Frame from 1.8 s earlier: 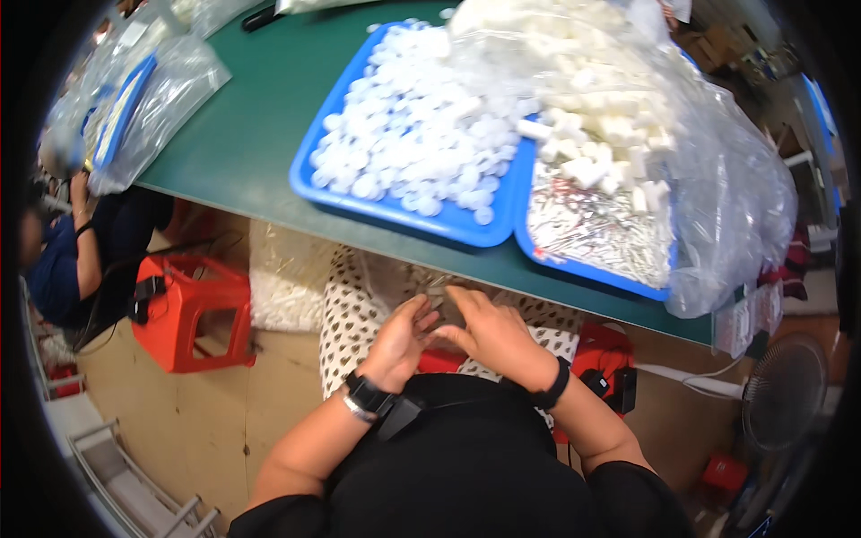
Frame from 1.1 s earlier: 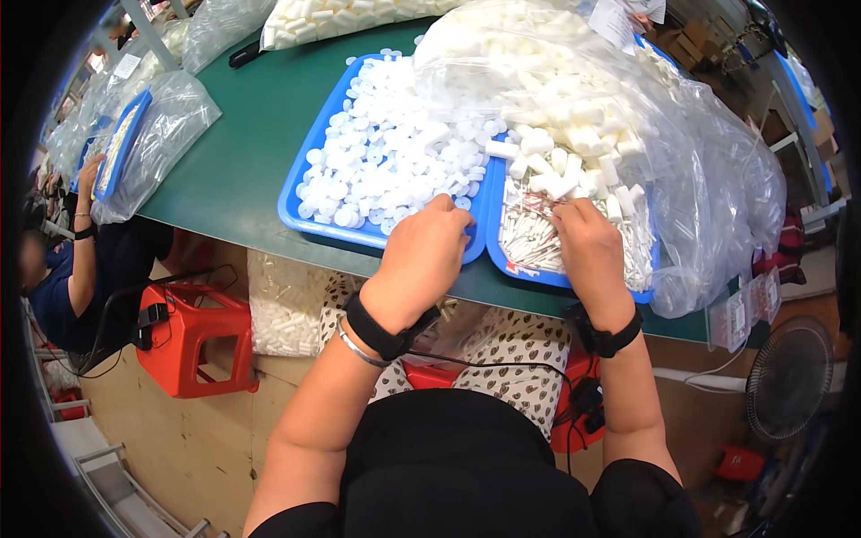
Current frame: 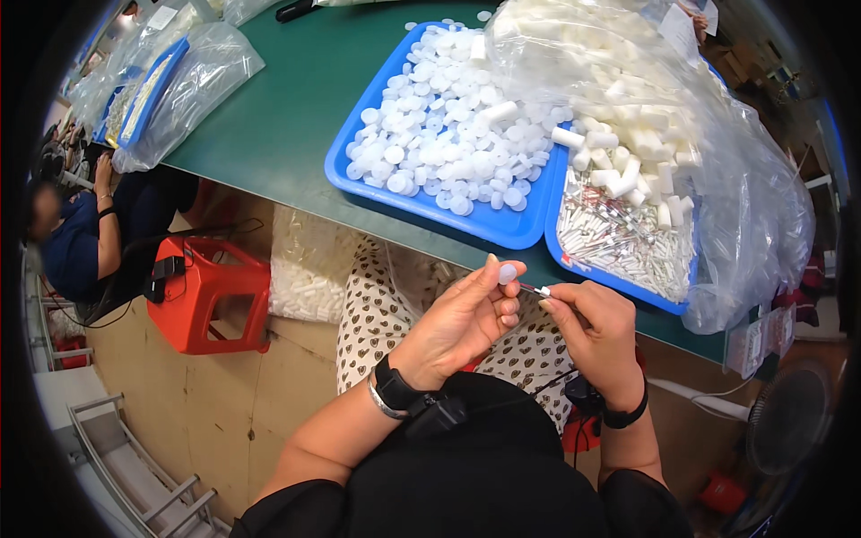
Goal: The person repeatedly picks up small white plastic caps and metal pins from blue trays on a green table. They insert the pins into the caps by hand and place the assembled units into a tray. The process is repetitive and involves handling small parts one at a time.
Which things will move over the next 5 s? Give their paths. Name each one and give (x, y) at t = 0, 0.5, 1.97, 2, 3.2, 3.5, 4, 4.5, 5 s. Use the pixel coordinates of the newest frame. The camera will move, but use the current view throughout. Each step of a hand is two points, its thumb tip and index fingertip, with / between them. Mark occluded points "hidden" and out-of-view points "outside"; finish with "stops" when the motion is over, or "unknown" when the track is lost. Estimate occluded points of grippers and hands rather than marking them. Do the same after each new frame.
translucent white round cap: (507, 273) (507, 273) (524, 288) (523, 287) (501, 260) (509, 268) (524, 287) (553, 251) (563, 263)
thin white pin with wire leads: (543, 292) (541, 289) (530, 293) (530, 292) (532, 276) (530, 280) (542, 309) (572, 277) (614, 303)
white cylindrical sleeve: hidden hidden hidden hidden hidden hidden hidden (670, 206) (635, 236)
left hand: (488, 256)/(519, 270) (490, 262)/(516, 265) (513, 283)/(532, 285) (513, 281)/(531, 283) (488, 259)/(504, 243) (499, 268)/(514, 251) (516, 286)/(530, 271) (543, 240)/(566, 238) (613, 264)/(622, 271)
right hand: (550, 303)/(557, 297) (554, 300)/(560, 293) (534, 301)/(537, 301) (534, 301)/(536, 300) (568, 294)/(567, 284) (559, 294)/(558, 284) (613, 256)/(606, 255) (668, 214)/(674, 206) (618, 271)/(608, 258)

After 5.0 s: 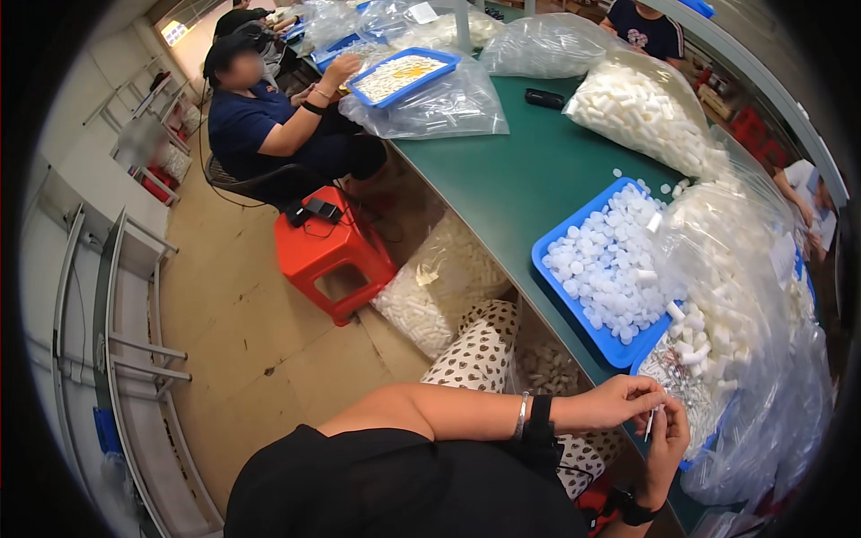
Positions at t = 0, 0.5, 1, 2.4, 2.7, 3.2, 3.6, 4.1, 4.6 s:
translucent white round cap: (636, 382) (637, 391) (621, 403) (610, 383) (605, 402) (603, 391) (596, 386) (588, 381) (580, 375)
thin white pin with wire leads: (650, 424) (635, 411) (620, 431) hidden hidden hidden hidden hidden hidden
white cylindrical sleeve: (683, 395) (637, 401) (618, 417) (622, 396) (613, 407) (611, 398) (601, 389) (591, 386) (581, 389)
left hand: (662, 397)/(664, 407) (636, 379)/(642, 387) (626, 392)/(630, 400) (627, 385)/(627, 390) (619, 419)/(642, 400) (614, 380)/(632, 384) (602, 363)/(622, 374) (589, 358)/(611, 370) (575, 355)/(595, 369)
right hand: (661, 408)/(659, 398) (642, 406)/(637, 397) (626, 418)/(622, 412) (626, 423)/(639, 407) (613, 418)/(620, 403) (606, 405)/(624, 390) (595, 392)/(605, 384) (584, 389)/(592, 380) (598, 380)/(571, 386)

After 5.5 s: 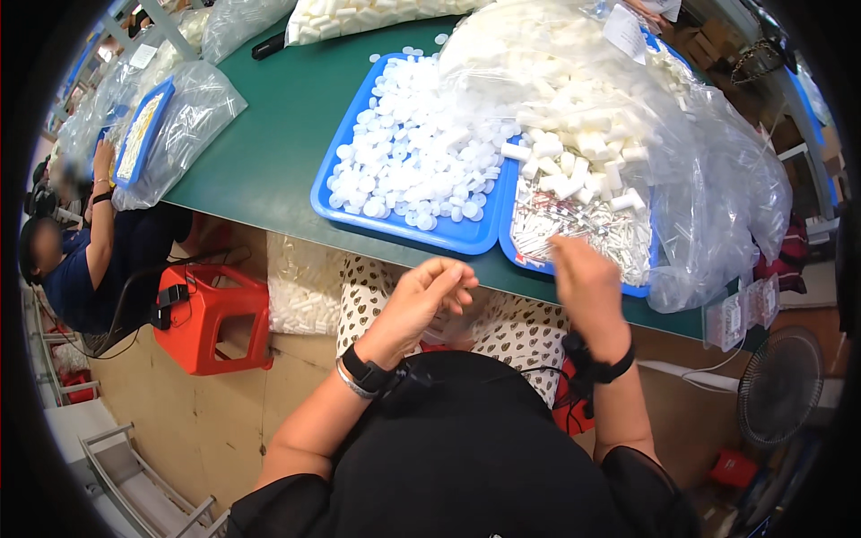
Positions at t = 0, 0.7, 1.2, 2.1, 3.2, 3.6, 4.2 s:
translucent white round cap: hidden (469, 198) (507, 274) stops
thin white pin with wire leads: hidden (600, 220) (556, 264) (546, 274) stops
left hand: (457, 267)/(470, 274) (485, 212)/(477, 187) (492, 259)/(518, 260) (490, 262)/(509, 263) stops
right hand: (561, 256)/(555, 245) (597, 228)/(600, 219) (550, 273)/(544, 267) (531, 278)/(532, 269) stops

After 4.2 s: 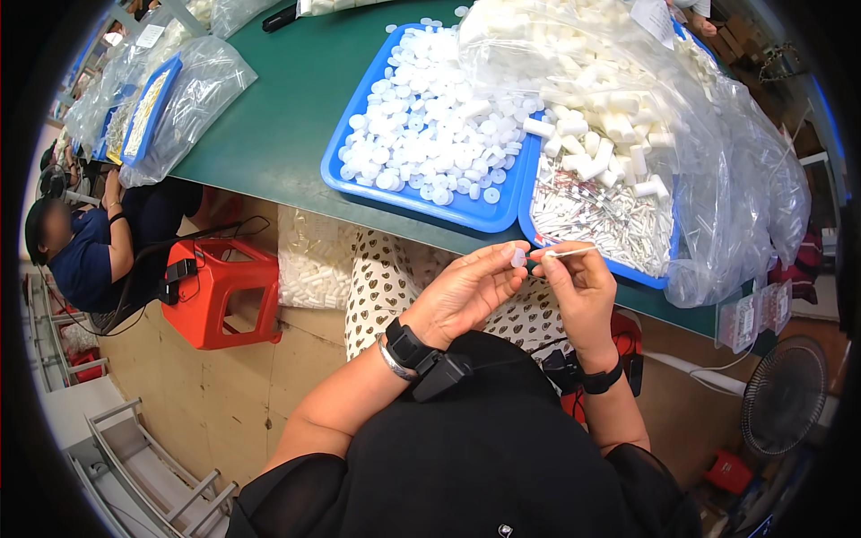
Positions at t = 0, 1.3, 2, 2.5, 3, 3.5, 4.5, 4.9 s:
translucent white round cap: (518, 258) (515, 252) (510, 245) (491, 222) (507, 236) (517, 249) (518, 237) (531, 248)
thin white pin with wire leads: (568, 253) (523, 256) (528, 267) (520, 232) (530, 244) (527, 255) (537, 261) (553, 265)
white cylindrical sleeve: hidden hidden hidden hidden hidden hidden (577, 224) (537, 257)
left hand: (506, 247)/(524, 248) (499, 246)/(518, 252) (497, 236)/(514, 238) (483, 216)/(499, 207) (504, 230)/(516, 218) (509, 243)/(522, 236) (506, 228)/(525, 223) (521, 245)/(532, 233)
right hand: (546, 260)/(549, 250) (529, 262)/(532, 257) (542, 218)/(543, 218) (559, 243)/(563, 237) (551, 252)/(550, 244) (531, 262)/(535, 251) (574, 231)/(577, 216) (537, 269)/(548, 263)

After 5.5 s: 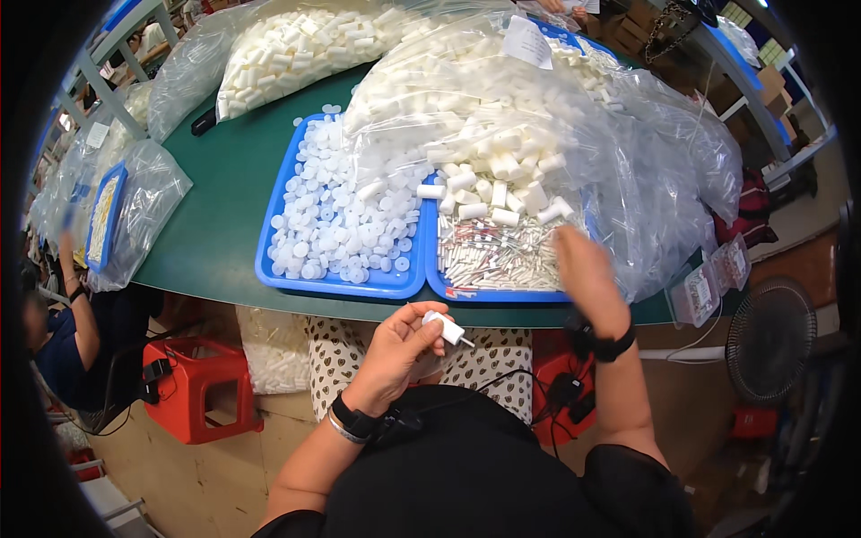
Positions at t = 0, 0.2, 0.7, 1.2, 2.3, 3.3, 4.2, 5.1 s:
translucent white round cap: (432, 319) (429, 324) (412, 313) (413, 322) hidden (404, 330) hidden (401, 333)
thin white pin with wire leads: (465, 342) (467, 343) (458, 316) hidden hidden hidden hidden hidden
white cylindrical sleeve: (448, 330) (449, 334) (437, 315) (431, 318) (419, 334) (419, 329) (413, 328) (414, 342)
left hand: (437, 321)/(443, 311) (440, 314)/(443, 318) (425, 298)/(439, 309) (436, 316)/(440, 309) (409, 314)/(419, 306) (398, 312)/(422, 290) (393, 310)/(422, 290) (386, 313)/(428, 305)
right hand: (561, 248)/(562, 247) (603, 233)/(604, 226) (494, 313)/(495, 292) (454, 327)/(454, 309) (421, 345)/(421, 326) (413, 341)/(412, 323) (411, 335)/(410, 320) (416, 326)/(402, 348)

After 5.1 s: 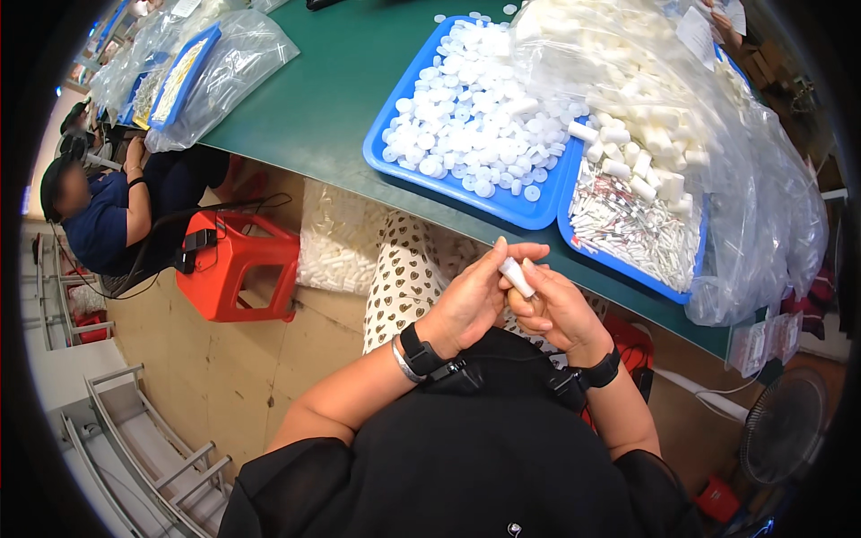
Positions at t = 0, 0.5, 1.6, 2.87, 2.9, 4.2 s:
white cylindrical sleeve: (518, 280) (487, 287) hidden hidden hidden hidden
thin white pin with wire leads: hidden hidden (651, 220) (605, 255) (604, 255) (552, 255)
left hand: (500, 239)/(540, 246) (474, 269)/(498, 277) (542, 201)/(545, 184) (539, 240)/(557, 243) stops
right hand: (527, 264)/(503, 283) (483, 295)/(490, 279) (646, 228)/(640, 221) (591, 255)/(590, 242) (591, 255)/(591, 242) (556, 267)/(556, 265)

